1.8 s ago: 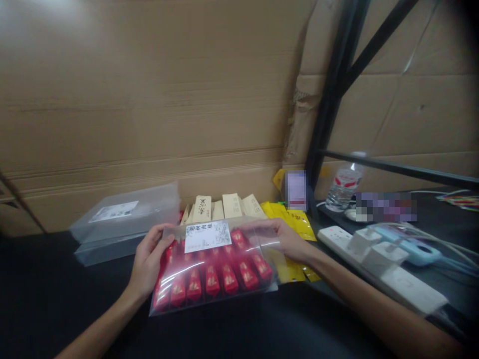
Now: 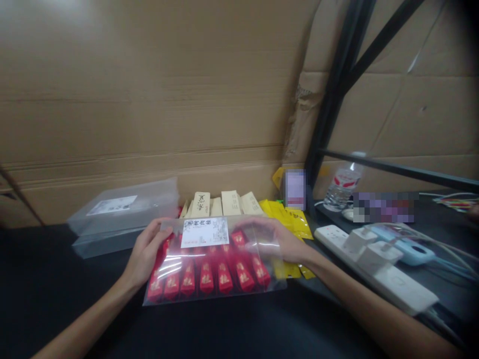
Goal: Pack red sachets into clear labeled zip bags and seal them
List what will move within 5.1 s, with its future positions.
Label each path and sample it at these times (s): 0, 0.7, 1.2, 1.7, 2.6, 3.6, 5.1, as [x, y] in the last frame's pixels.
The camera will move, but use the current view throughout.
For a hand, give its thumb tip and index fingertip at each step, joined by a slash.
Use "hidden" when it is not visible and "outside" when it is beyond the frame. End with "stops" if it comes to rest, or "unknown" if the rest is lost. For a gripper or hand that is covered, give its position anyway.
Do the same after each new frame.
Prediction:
clear labeled box of red sachets: [212, 261] [210, 257] [201, 238] [194, 236] [181, 261] [159, 271] hidden
left hand: [172, 226]/[176, 223] [170, 225]/[170, 221] [156, 217]/[154, 215] [141, 215]/[136, 210] [136, 276]/[120, 254] [113, 282]/[100, 262] unknown
right hand: [247, 252]/[236, 233] [248, 238]/[240, 223] [258, 218]/[253, 213] unknown

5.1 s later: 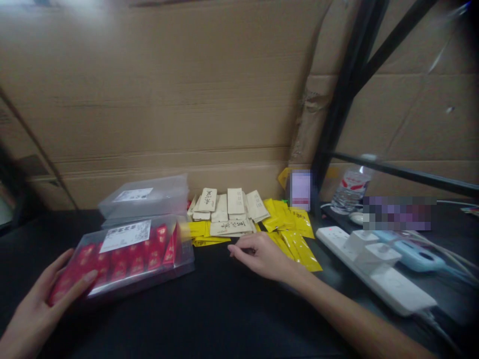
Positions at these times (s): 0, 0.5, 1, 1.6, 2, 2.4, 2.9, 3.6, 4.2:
empty clear labeled box: [144, 197] [144, 197] [144, 197] [140, 198] [120, 198] [112, 200] [109, 198] [138, 198] [141, 197]
empty clear plastic box: [123, 221] [123, 221] [123, 221] [123, 221] [104, 219] [100, 219] [103, 218] [120, 229] [120, 229]
red sachet: hidden hidden hidden [172, 214] [174, 211] [170, 212] [169, 207] [244, 203] [253, 206]
right hand: [230, 249]/[237, 265] [223, 254]/[219, 267] [221, 256]/[235, 253] [216, 215]/[230, 229] [182, 212]/[182, 208] [180, 219]/[178, 213] [180, 214]/[171, 201] [241, 214]/[244, 197] [251, 215]/[252, 198]

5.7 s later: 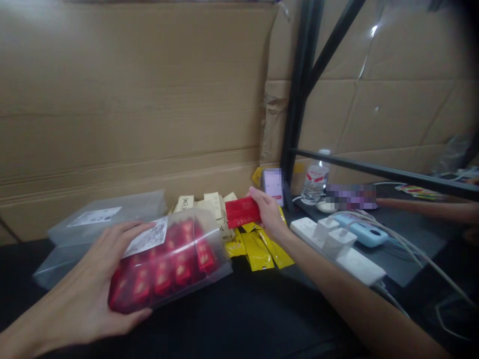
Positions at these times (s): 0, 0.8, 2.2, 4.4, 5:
clear labeled box of red sachets: hidden [174, 251] [178, 254] [190, 238] [182, 253]
red sachet: [243, 211] [227, 213] [220, 232] [187, 200] [177, 208]
right hand: [253, 188]/[249, 201] [225, 226]/[230, 212] [217, 232]/[214, 234] [198, 229]/[197, 207] [192, 213]/[207, 202]

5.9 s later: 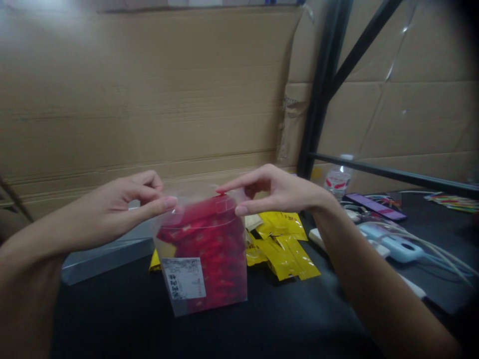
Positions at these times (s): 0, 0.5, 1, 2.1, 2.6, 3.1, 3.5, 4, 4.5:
right hand: [237, 219]/[217, 196] [231, 218]/[215, 193] [236, 217]/[219, 199] [242, 191]/[220, 188] [228, 201]/[221, 196] [232, 178]/[222, 186] [228, 211]/[221, 195] [228, 202]/[223, 185] [219, 203]/[215, 191]

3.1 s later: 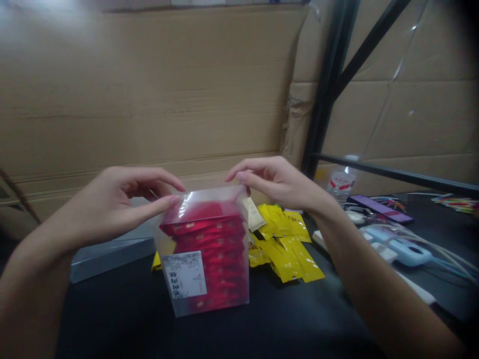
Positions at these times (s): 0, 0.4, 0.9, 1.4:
left hand: [181, 204]/[186, 198] [181, 214]/[189, 196] [182, 208]/[194, 194] [182, 204]/[185, 187]
right hand: [236, 178]/[226, 186] [232, 211]/[225, 195] [232, 202]/[227, 185] [223, 203]/[218, 192]

